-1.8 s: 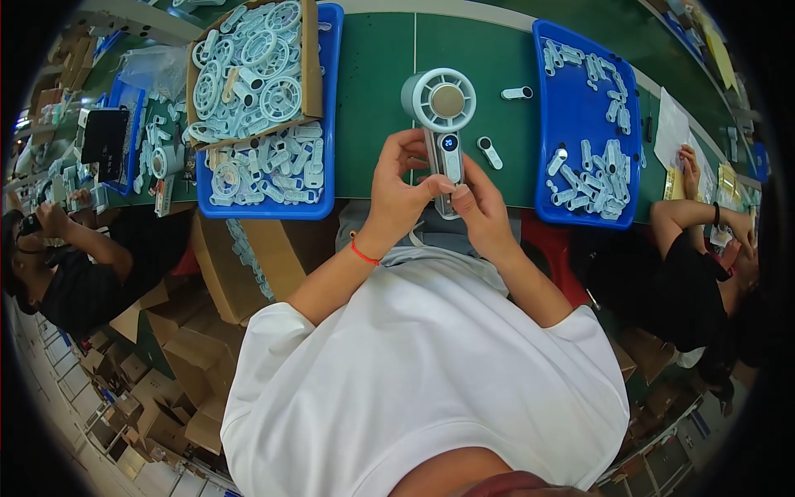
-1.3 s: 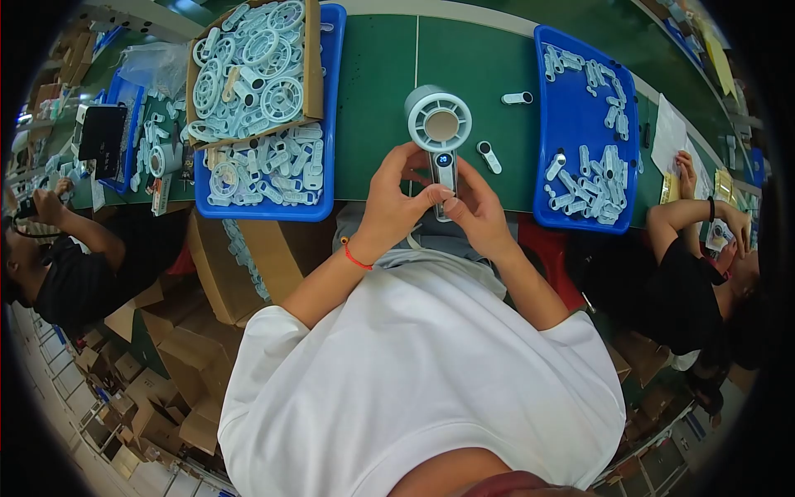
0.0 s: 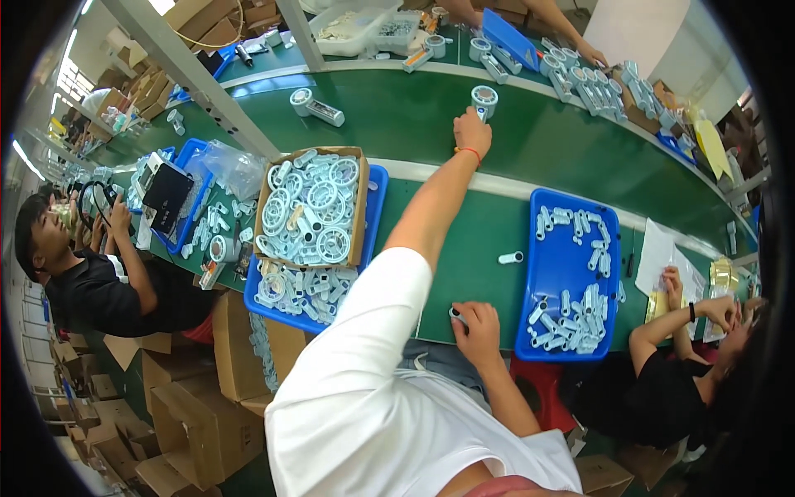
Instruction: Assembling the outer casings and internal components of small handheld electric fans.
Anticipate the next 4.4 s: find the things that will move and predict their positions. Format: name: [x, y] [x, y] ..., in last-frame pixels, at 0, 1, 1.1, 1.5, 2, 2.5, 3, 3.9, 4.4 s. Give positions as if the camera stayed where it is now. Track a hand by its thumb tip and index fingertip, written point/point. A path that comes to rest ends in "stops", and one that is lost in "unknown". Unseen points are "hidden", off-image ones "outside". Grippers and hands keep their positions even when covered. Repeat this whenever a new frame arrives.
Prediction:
light blue handheld fan: [483, 109] [517, 137] stops
light blue handheld fan: [316, 107] [422, 119] [444, 124] [426, 302] [447, 294] [451, 292] [460, 296] [474, 302] [491, 306]
small oblong fan handle cover: [458, 317] [476, 307] [478, 302] [462, 320] [457, 320] [456, 320] [460, 316] [467, 325] hidden
left hand: [488, 128]/[475, 118] [378, 11]/[387, 12] [414, 62]/[413, 53] [442, 329]/[425, 296] [456, 337]/[438, 286] [452, 333]/[436, 286] [455, 332]/[456, 306] [464, 344]/[460, 298] [424, 309]/[423, 308]
right hand: [456, 322]/[456, 307] [471, 315]/[473, 301] [471, 314]/[478, 295] [463, 319]/[461, 300] [460, 322]/[464, 307] [455, 318]/[464, 313] [457, 309]/[463, 297] [456, 327]/[463, 285] [456, 298]/[463, 291]

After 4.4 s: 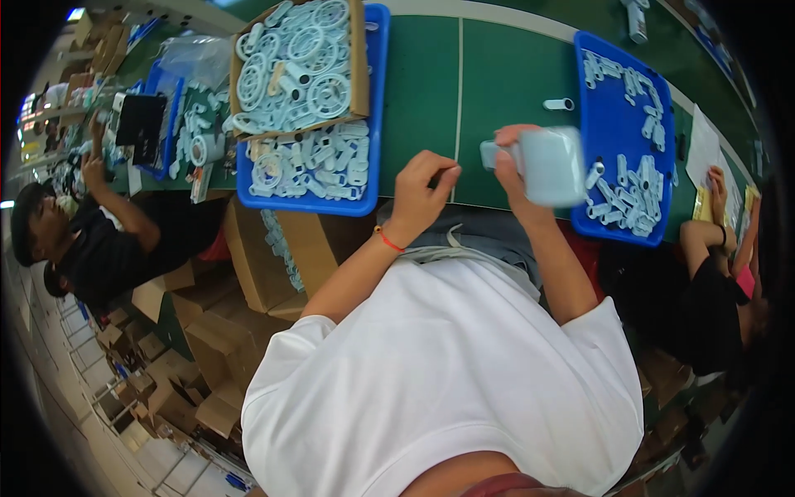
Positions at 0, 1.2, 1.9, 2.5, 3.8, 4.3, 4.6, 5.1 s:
light blue handheld fan: [539, 163] [486, 168] [487, 169] [506, 145] [501, 49] outside outside outside
small oblong fan handle cover: hidden hidden hidden hidden [604, 186] [478, 186] [478, 174] [472, 178]
left hand: [453, 170]/[452, 169] [475, 188]/[488, 155] [479, 187]/[485, 148] [505, 173]/[496, 132] [504, 77]/[481, 44] outside outside outside
right hand: [494, 153]/[501, 142] [499, 193]/[492, 151] [499, 191]/[493, 151] [497, 189]/[491, 159] [600, 195]/[609, 178] [472, 194]/[481, 183] [480, 183]/[480, 167] [480, 187]/[474, 168]

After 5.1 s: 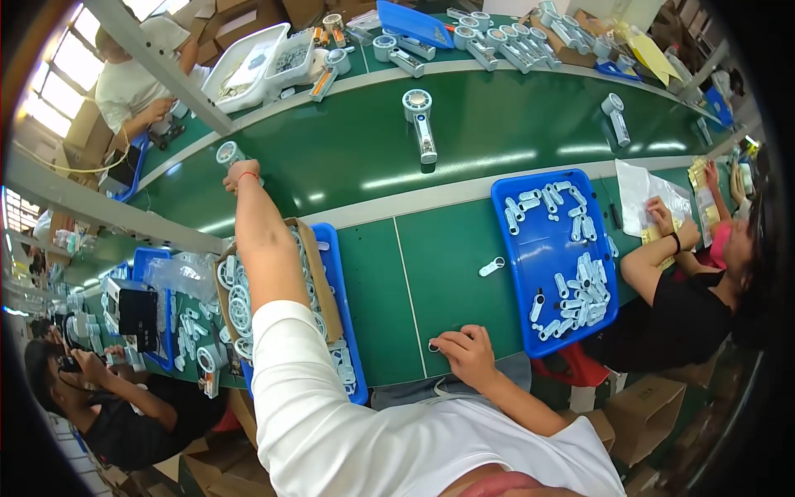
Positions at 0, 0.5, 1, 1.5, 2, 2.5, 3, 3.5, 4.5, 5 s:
light blue handheld fan: [234, 162] [320, 245] [438, 330] [441, 329] [443, 329] [439, 331] [449, 336] [453, 338] [425, 335] [442, 335]
small oblong fan handle cover: [436, 347] [464, 330] [460, 342] [455, 344] [454, 343] [453, 344] [454, 351] [456, 347] hidden hidden
left hand: [251, 162]/[236, 170] [222, 159]/[248, 117] [461, 359]/[434, 322] [462, 362]/[429, 316] [458, 359]/[430, 321] [458, 361]/[431, 326] [458, 367]/[447, 346] [462, 363]/[454, 344] [448, 375]/[450, 369] [445, 342]/[448, 318]
right hand: [445, 350]/[435, 340] [461, 335]/[457, 320] [462, 349]/[458, 325] [457, 347]/[459, 331] [455, 346]/[461, 337] [453, 347]/[459, 338] [448, 352]/[450, 310] [459, 351]/[453, 307] [446, 342]/[435, 308] [461, 343]/[454, 317]

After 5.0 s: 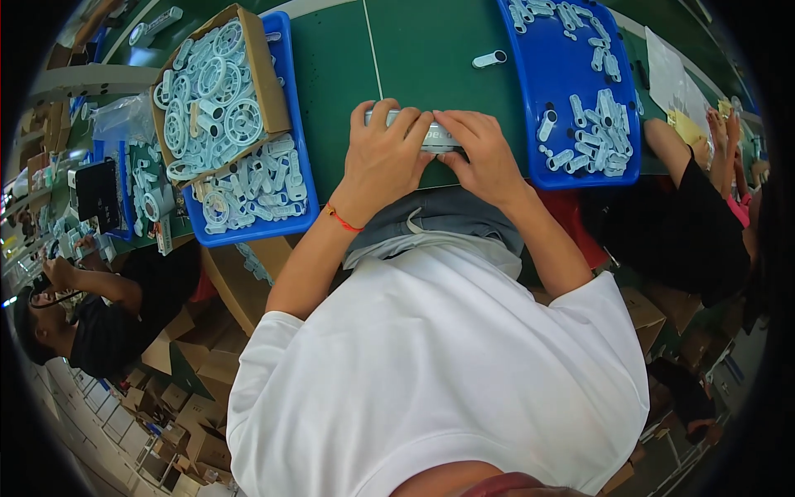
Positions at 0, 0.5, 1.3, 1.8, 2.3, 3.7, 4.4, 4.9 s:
light blue handheld fan: [420, 132] [419, 133] [427, 107] [435, 118] outside outside hidden hidden
light blue handheld fan: [155, 26] [155, 26] [155, 26] [155, 26] [155, 26] outside [401, 109] [424, 114]
left hand: [426, 153]/[430, 117] [431, 157]/[429, 118] [432, 144]/[425, 104] [439, 152]/[429, 118] outside outside [426, 150]/[401, 110] [451, 169]/[406, 103]
right hand: [447, 158]/[438, 118] [449, 158]/[441, 123] [435, 152]/[432, 113] [440, 160]/[432, 132] [534, 14]/outside [471, 162]/[458, 143] [455, 146]/[446, 121] [445, 146]/[447, 132]

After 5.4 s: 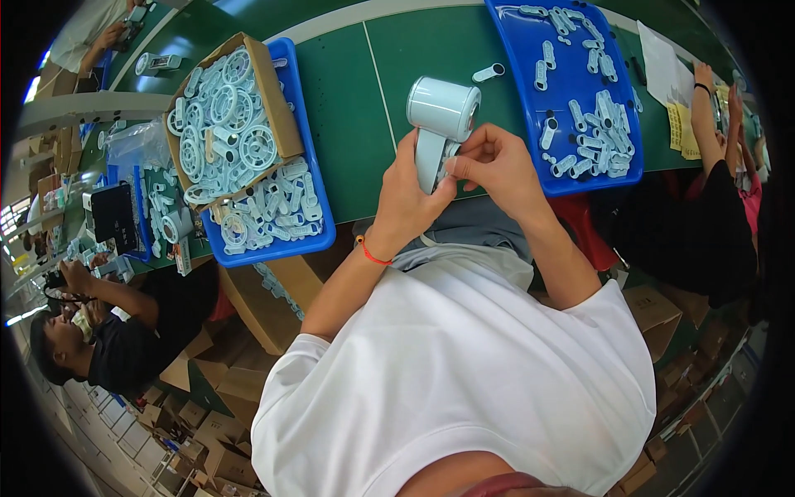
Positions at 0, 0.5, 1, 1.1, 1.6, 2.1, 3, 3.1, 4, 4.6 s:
light blue handheld fan: [437, 132] [445, 133] [459, 128] [403, 139] [428, 157] [423, 150] outside outside outside hidden
light blue handheld fan: [158, 62] [158, 62] [158, 62] [158, 62] [158, 62] [158, 62] [158, 62] [158, 62] [345, 48] [431, 135]
small oblong fan handle cover: [548, 133] [548, 133] [548, 133] [548, 133] [548, 133] [548, 133] [550, 120] [549, 132] [481, 123] [448, 164]
left hand: [454, 180]/[422, 130] [454, 183]/[413, 116] [427, 192]/[432, 188] [445, 206]/[449, 203] [439, 178]/[435, 141] [440, 170]/[401, 127] outside outside [375, 62]/[355, 43] [460, 186]/[414, 131]
right hand: [449, 164]/[457, 149] [434, 161]/[433, 128] [430, 139]/[431, 121] [430, 149]/[423, 113] [461, 177]/[443, 140] [457, 174]/[449, 131] [554, 130]/[550, 109] [553, 140]/[548, 115] [486, 124]/[473, 100] [454, 165]/[450, 147]

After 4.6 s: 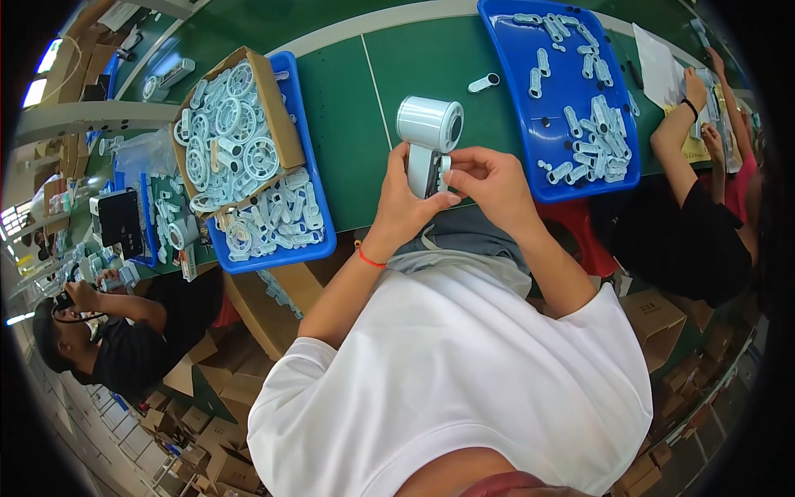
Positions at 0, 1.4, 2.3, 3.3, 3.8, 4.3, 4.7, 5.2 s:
light blue handheld fan: [426, 145] [432, 154] [426, 134] [424, 162] [421, 164] [418, 168] [412, 153] outside
left hand: [456, 194]/[411, 141] [442, 194]/[429, 159] [435, 211]/[437, 207] [425, 174]/[424, 151] [431, 181]/[428, 150] [432, 182]/[427, 152] [424, 172]/[373, 131] outside
right hand: [449, 174]/[446, 156] [437, 177]/[431, 151] [419, 156]/[416, 122] [451, 177]/[434, 143] [450, 180]/[434, 147] [452, 180]/[442, 151] [449, 174]/[443, 140] [535, 91]/[542, 79]

